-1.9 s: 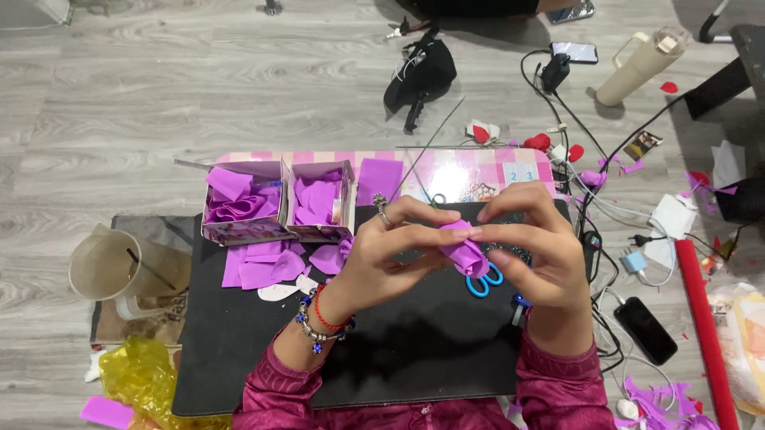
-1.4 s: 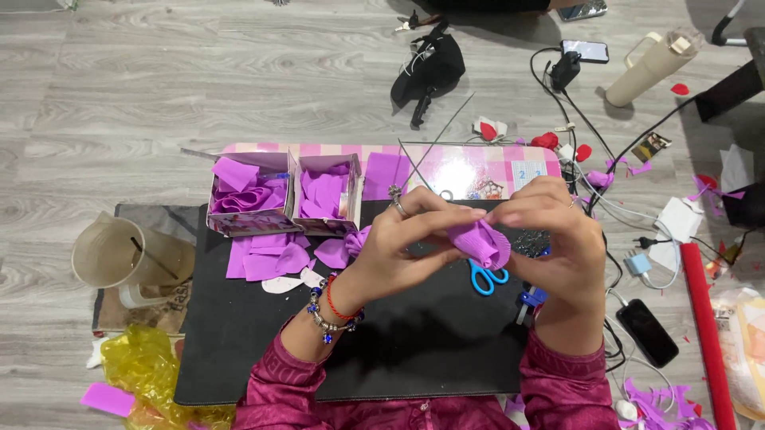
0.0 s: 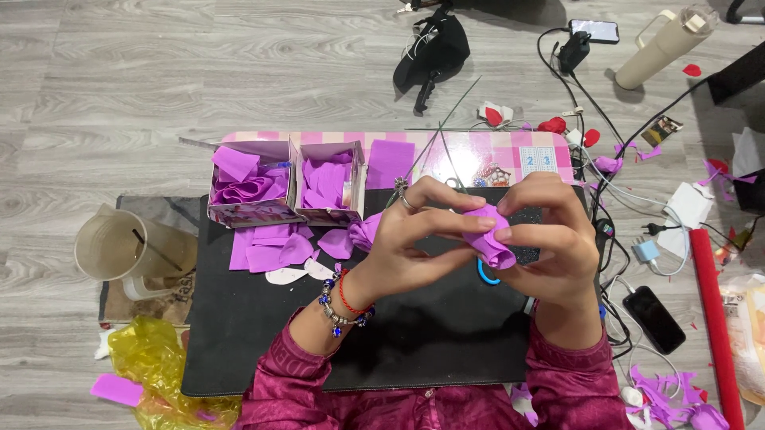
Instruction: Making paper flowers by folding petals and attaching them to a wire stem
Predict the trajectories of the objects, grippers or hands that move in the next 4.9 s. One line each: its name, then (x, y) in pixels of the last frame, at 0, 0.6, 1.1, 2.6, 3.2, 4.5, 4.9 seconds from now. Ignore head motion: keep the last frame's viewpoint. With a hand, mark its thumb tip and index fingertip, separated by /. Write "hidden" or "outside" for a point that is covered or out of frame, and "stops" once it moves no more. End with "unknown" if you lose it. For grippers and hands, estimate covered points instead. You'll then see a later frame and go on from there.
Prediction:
left hand: (481, 250)/(486, 220) (487, 260)/(494, 230) (489, 256)/(496, 231) (475, 235)/(486, 214) (469, 239)/(479, 215) (473, 226)/(483, 211) (474, 229)/(486, 209)
right hand: (480, 247)/(497, 236) (486, 261)/(500, 247) (494, 263)/(503, 246) (508, 251)/(509, 241) (522, 235)/(512, 223) (478, 203)/(475, 184) (479, 201)/(479, 193)

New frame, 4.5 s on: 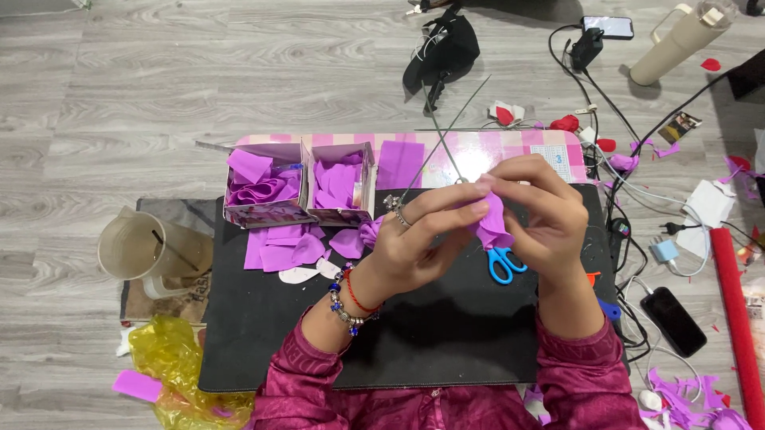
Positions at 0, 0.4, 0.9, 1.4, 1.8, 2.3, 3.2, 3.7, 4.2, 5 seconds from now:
purple paper flower on a wire stem: (491, 221) (489, 224) (479, 200) (490, 210) (497, 221) (498, 223) (500, 228) (501, 229) (506, 240) (506, 233)
left hand: (482, 222)/(491, 206) (483, 225)/(494, 204) (466, 201)/(485, 183) (477, 210)/(495, 192) (482, 220)/(504, 200) (482, 221)/(504, 202) (489, 232)/(506, 209) (487, 231)/(505, 210) (488, 240)/(511, 225) (490, 227)/(523, 219)
right hand: (487, 201)/(483, 181) (488, 198)/(488, 190) (524, 186)/(517, 172) (488, 216)/(500, 197) (484, 217)/(506, 199) (488, 220)/(507, 202) (487, 222)/(509, 205) (484, 225)/(510, 204) (504, 239)/(515, 219) (513, 238)/(517, 216)

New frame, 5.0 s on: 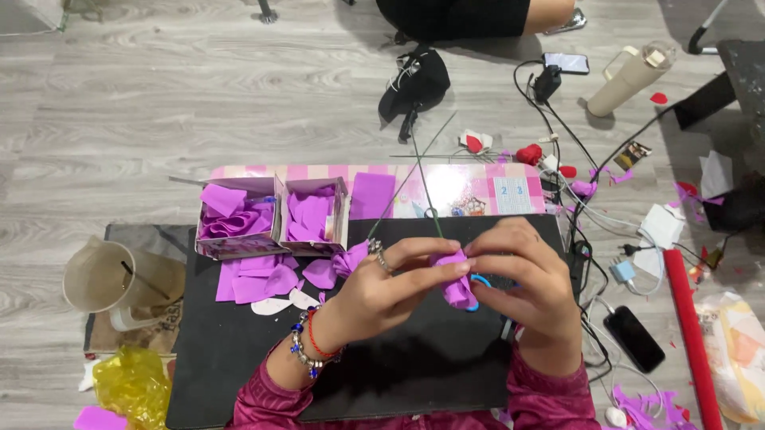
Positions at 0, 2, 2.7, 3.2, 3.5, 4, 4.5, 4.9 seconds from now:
purple paper flower on a wire stem: (455, 279) (426, 280) (392, 318) outside (285, 425) (404, 316) (420, 257) (422, 268)
left hand: (442, 274)/(468, 269) (408, 277)/(429, 268) (393, 330)/(417, 335) outside outside/(275, 398) (402, 326)/(404, 292) (419, 262)/(418, 242) (422, 277)/(421, 257)
right hand: (463, 283)/(465, 264) (506, 368)/(512, 317) (549, 306)/(570, 266) (555, 295)/(540, 275) (716, 312)/(703, 279) (502, 262)/(487, 252) (447, 257)/(438, 237) (439, 268)/(432, 246)

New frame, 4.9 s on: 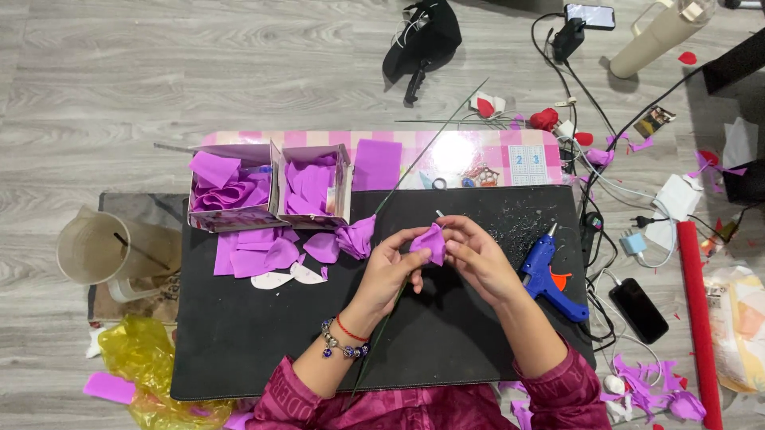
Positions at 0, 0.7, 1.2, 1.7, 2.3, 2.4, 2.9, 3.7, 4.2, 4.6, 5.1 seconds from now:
purple paper flower on a wire stem: (429, 244) (423, 248) (423, 251) (432, 252) (426, 251) (424, 253) (421, 251) (420, 256) (422, 270) stops
left hand: (429, 254)/(428, 232) (427, 255)/(423, 228) (408, 256)/(420, 232) (412, 258)/(423, 231) (418, 260)/(420, 232) (418, 260)/(419, 232) (420, 262)/(419, 235) (411, 255)/(420, 236) (409, 263)/(424, 247) (413, 268)/(425, 251) (413, 269)/(424, 253)
right hand: (447, 244)/(440, 220) (437, 263)/(438, 256) (445, 260)/(444, 260) (451, 271)/(445, 267) (440, 264)/(442, 262) (437, 264)/(441, 264) (429, 266)/(434, 268) (425, 270)/(433, 272) (434, 282)/(437, 285) stops

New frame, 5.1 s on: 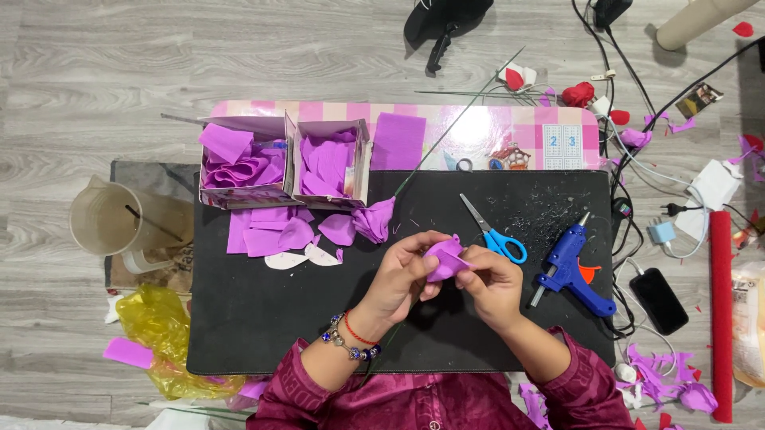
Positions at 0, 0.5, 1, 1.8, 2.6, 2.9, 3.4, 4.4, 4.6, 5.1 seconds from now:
purple paper flower on a wire stem: (446, 259) (443, 283) (441, 288) (441, 252) (441, 243) (444, 247) (448, 243) (457, 258) (458, 261) (452, 257)
left hand: (437, 258)/(449, 241) (433, 266)/(456, 256) (428, 274)/(453, 266) (428, 242)/(446, 231) (428, 236)/(443, 226) (457, 274)/(448, 228) (443, 248)/(449, 224) (444, 256)/(463, 238) (445, 256)/(463, 239) (439, 253)/(456, 236)
right hand: (459, 272)/(461, 279) (447, 304)/(454, 303) (446, 304)/(453, 304) (448, 262)/(455, 259) (446, 253)/(444, 238) (451, 254)/(450, 236) (451, 252)/(449, 233) (458, 274)/(465, 250) stops

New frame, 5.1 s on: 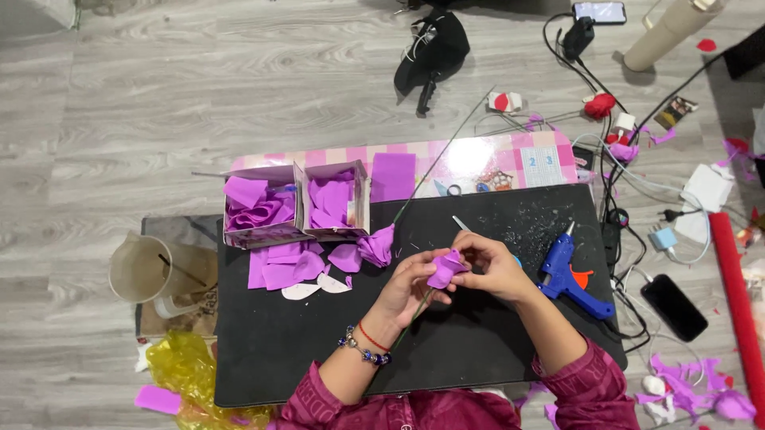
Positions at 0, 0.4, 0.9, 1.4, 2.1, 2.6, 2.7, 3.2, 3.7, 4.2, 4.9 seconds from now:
purple paper flower on a wire stem: (447, 269) (445, 268) (437, 268) (434, 263) (431, 265) (430, 254) (425, 247) (445, 254) (454, 243) (448, 251) (444, 254)
left hand: (435, 267)/(450, 251) (434, 266)/(448, 252) (426, 266)/(437, 252) (422, 264)/(437, 250) (422, 260)/(436, 249) (420, 249)/(433, 241) (417, 246)/(430, 238) (438, 258)/(439, 237) (450, 252)/(450, 225) (435, 253)/(445, 231) (435, 245)/(447, 238)
right hand: (448, 282)/(454, 261) (451, 279)/(454, 259) (445, 277)/(447, 259) (443, 271)/(445, 252) (437, 266)/(440, 252) (434, 260)/(433, 244) (432, 255)/(430, 241) (454, 261)/(451, 240) (460, 250)/(466, 241) (449, 260)/(459, 261) (446, 261)/(455, 263)

